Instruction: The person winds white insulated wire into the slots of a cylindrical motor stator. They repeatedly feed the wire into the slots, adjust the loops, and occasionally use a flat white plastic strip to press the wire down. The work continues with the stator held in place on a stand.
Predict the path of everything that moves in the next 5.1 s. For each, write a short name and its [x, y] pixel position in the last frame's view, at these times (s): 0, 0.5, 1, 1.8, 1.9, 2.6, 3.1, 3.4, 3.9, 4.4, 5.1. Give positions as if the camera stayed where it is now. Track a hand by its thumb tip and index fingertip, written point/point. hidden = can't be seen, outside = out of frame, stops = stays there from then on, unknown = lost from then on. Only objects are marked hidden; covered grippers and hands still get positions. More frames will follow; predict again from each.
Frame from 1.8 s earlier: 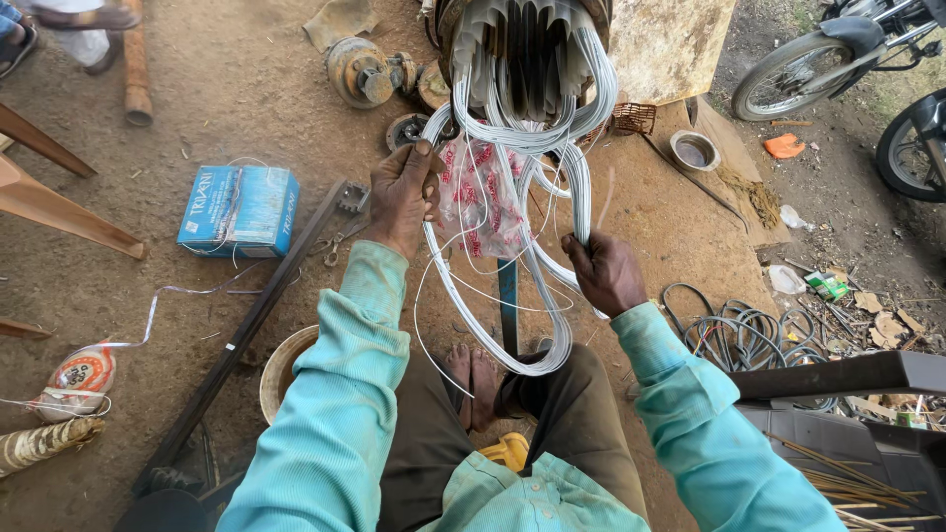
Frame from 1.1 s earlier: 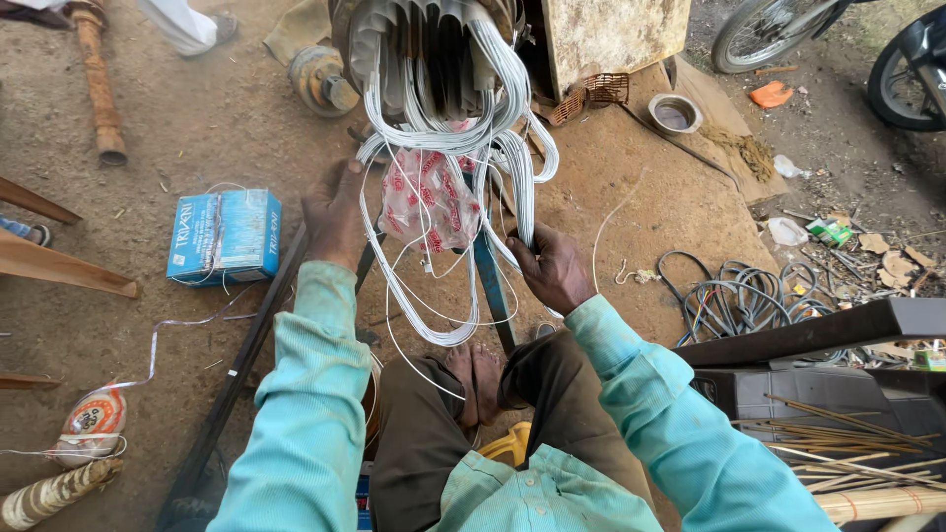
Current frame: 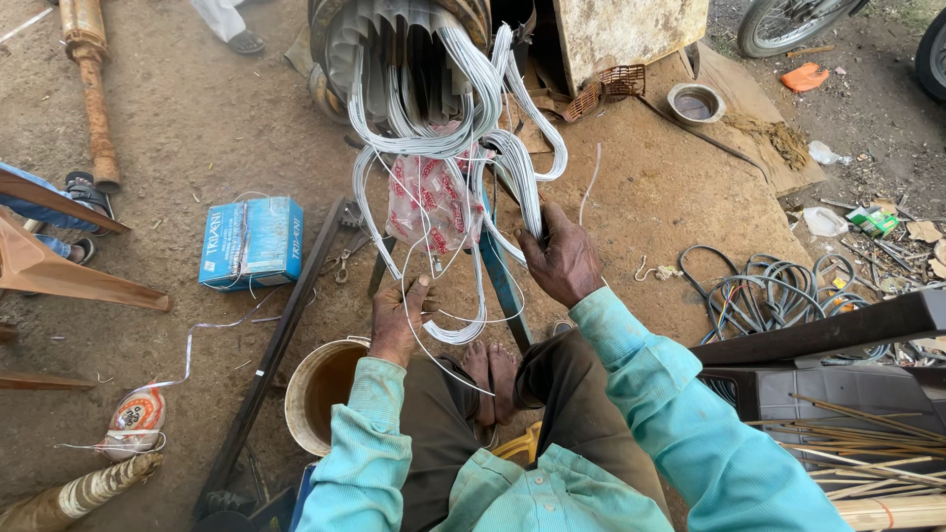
white wire coil: [387, 259] [400, 274] [400, 274] [400, 274] [400, 274] [400, 274] [400, 274] [400, 274] [400, 274] [400, 274] [382, 280]
white wire coil: [520, 199] [516, 210] [532, 228] [532, 228] [532, 228] [532, 228] [532, 228] [532, 228] [507, 221] [525, 223] [528, 206]
white wire coil: [532, 111] [532, 111] [523, 96] [517, 97] [526, 99] [506, 100] [532, 117] [550, 147] stops
left hand: [427, 273]/[435, 281] [404, 329]/[402, 329] [439, 377]/[419, 358] [437, 375]/[419, 360] [438, 375]/[420, 360] [439, 375]/[420, 355] [436, 374]/[422, 354] [442, 369]/[424, 353] [442, 374]/[428, 357] [421, 375]/[414, 368] [371, 161]/[360, 148]
right hand: [521, 233]/[536, 227] [506, 255]/[507, 229] [559, 147]/[552, 143] [529, 97]/[531, 82] [521, 85]/[529, 58] [484, 62]/[487, 48] [508, 69]/[512, 29] [594, 101]/[587, 115] [485, 200]/[491, 165] [507, 220]/[502, 213] [524, 258]/[519, 248]

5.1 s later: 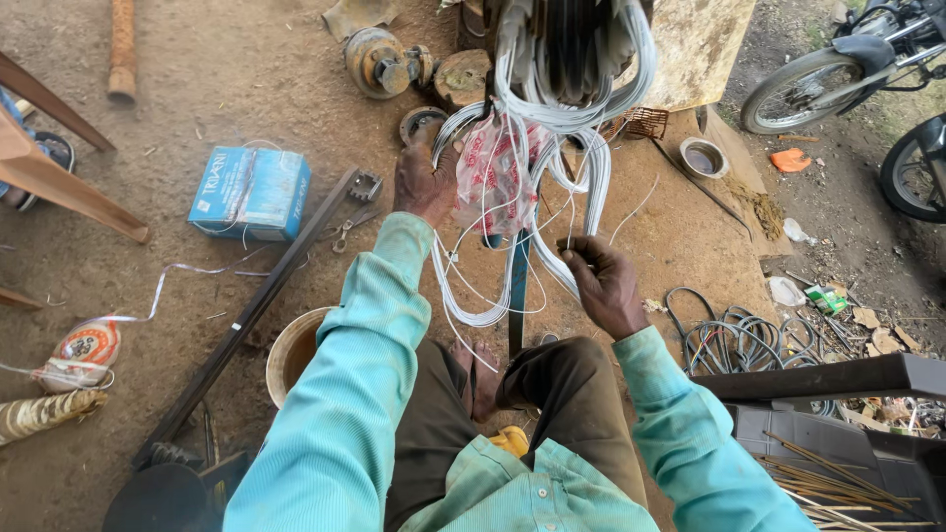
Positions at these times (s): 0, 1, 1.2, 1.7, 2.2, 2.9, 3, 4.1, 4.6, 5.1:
white wire coil: [440, 244] [493, 240] [493, 251] [441, 376] [649, 418] [775, 472] [781, 451] outside [788, 491] [785, 492]
white wire coil: [579, 207] [574, 205] [573, 204] [576, 204] [587, 226] [587, 226] [587, 226] [587, 226] [587, 226] [592, 210]
left hand: [457, 126]/[444, 113] [409, 126]/[423, 144] [413, 165]/[424, 186] [446, 359]/[458, 365] [744, 507]/[719, 448] [566, 410]/[573, 397] [576, 385]/[577, 369] [640, 376]/[629, 338] [613, 344]/[600, 318] [602, 202]/[578, 162]
right hand: [568, 254]/[562, 245] [571, 257]/[565, 255] [571, 254]/[567, 251] [570, 267]/[574, 243] [746, 508]/[693, 411] outside/[855, 448] outside/[864, 448] outside outside/[887, 489] outside/[876, 498]

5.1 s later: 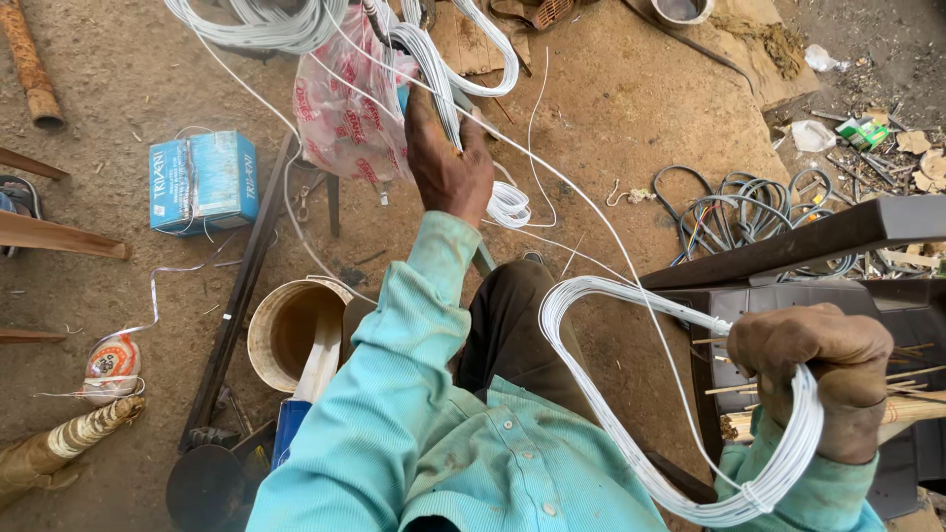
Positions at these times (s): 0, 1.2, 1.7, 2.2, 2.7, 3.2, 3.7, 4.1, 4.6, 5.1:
white wire coil: [683, 399] [618, 422] [529, 402] [554, 413] [481, 421] [505, 446] [278, 398] [278, 307] [316, 346] [319, 328]
white wire coil: [451, 126] [452, 259] [355, 279] [320, 253] [292, 180] [258, 124] stops
left hand: [468, 111]/[419, 70] [443, 195]/[450, 190] [334, 222]/[339, 214] [283, 186]/[300, 192] [239, 41]/[248, 19] [383, 291]/[420, 252] outside/[259, 435] [142, 354]/[201, 319] [261, 321]/[249, 254] [269, 294]/[266, 243]
right hand: [870, 399]/[782, 389] [795, 409]/[722, 406] [640, 368]/[633, 372] [692, 391]/[653, 382] [593, 435]/[590, 409] [685, 444]/[615, 427] [505, 294]/[490, 303] [479, 196]/[450, 265] [359, 225]/[377, 268] [373, 233]/[383, 274]

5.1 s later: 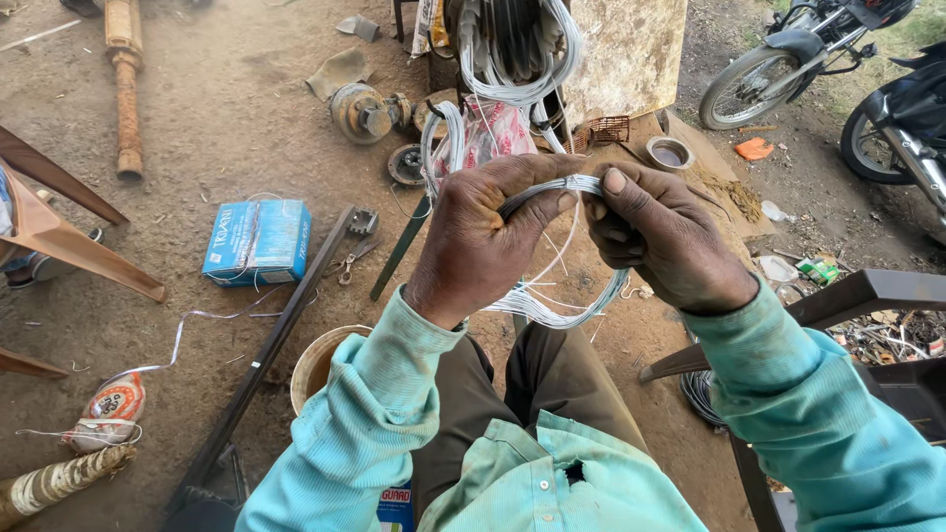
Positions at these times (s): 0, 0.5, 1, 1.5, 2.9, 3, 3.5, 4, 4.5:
white wire coil: [565, 244] [609, 236] [614, 233] [616, 238] [571, 145] [546, 132] [641, 179] [603, 180] [673, 159]
left hand: [570, 198]/[579, 166] [607, 192]/[620, 164] [620, 194]/[615, 174] [619, 200]/[604, 197] [610, 18]/[586, 4] outside [683, 133]/[661, 130] [637, 97]/[613, 104] [738, 36]/[731, 22]
right hand: [619, 180]/[601, 219] [625, 200]/[612, 177] [629, 206]/[624, 177] [629, 200]/[631, 188] [578, 223]/[554, 224] [588, 227]/[563, 215] [664, 201]/[618, 210] [635, 204]/[605, 187] [565, 243]/[560, 225]

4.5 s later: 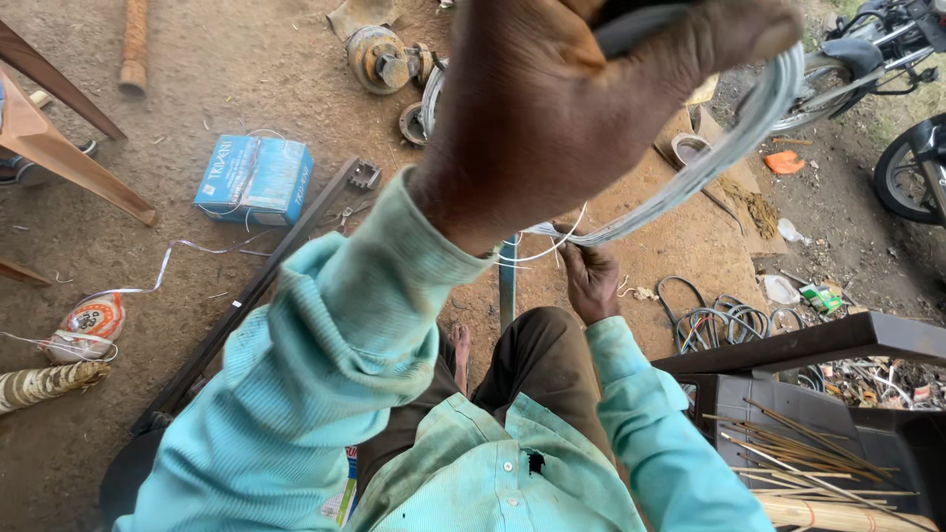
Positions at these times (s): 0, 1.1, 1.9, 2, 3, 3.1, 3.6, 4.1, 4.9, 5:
white wire coil: [680, 163] [617, 297] [603, 283] [603, 273] [635, 192] [645, 184] [601, 212] [601, 236] [558, 153] [563, 152]
left hand: [767, 20]/[764, 1] [663, 341]/[641, 335] [557, 313]/[549, 304] [569, 275]/[558, 288] [468, 236]/[479, 253] [474, 245]/[483, 258] [591, 207]/[597, 209] [590, 225]/[598, 214] [568, 143]/[567, 132] [571, 166]/[553, 138]
right hand: [557, 233]/[555, 213] [741, 314]/[744, 277] [670, 244]/[681, 254] [659, 243]/[672, 247] [769, 120]/[772, 130] [760, 112]/[764, 121] [608, 193]/[620, 169] [646, 211]/[635, 192] [585, 295]/[583, 274] [585, 293]/[581, 274]

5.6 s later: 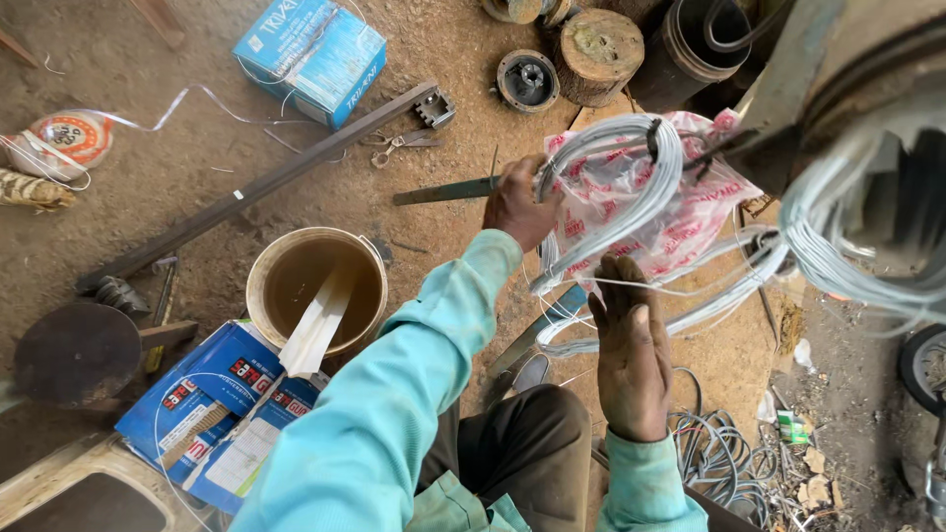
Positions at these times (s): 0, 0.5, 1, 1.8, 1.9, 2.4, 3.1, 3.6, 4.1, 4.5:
white wire coil: [695, 313] [695, 313] [695, 313] [695, 313] [695, 313] [695, 313] [695, 313] [695, 313] [695, 313] [671, 323]
white wire coil: [613, 199] [603, 215] [599, 220] [604, 233] [603, 232] [606, 232] [598, 222] [593, 229] [592, 206] [580, 204]
left hand: [559, 183]/[543, 154] [545, 198]/[532, 185] [537, 192]/[540, 193] [526, 215]/[526, 205] [526, 217]/[527, 207] [531, 213]/[531, 206] [583, 151]/[584, 149] [578, 133]/[575, 116] [556, 303]/[554, 307] [465, 298]/[465, 292]
right hand: [646, 313]/[628, 264] [583, 246]/[570, 216] [534, 217]/[542, 188] [547, 187]/[548, 184] [558, 178]/[558, 180] [547, 189]/[558, 163] [529, 180]/[535, 186] [536, 187]/[539, 182] [618, 295]/[596, 272] [676, 311]/[677, 289]

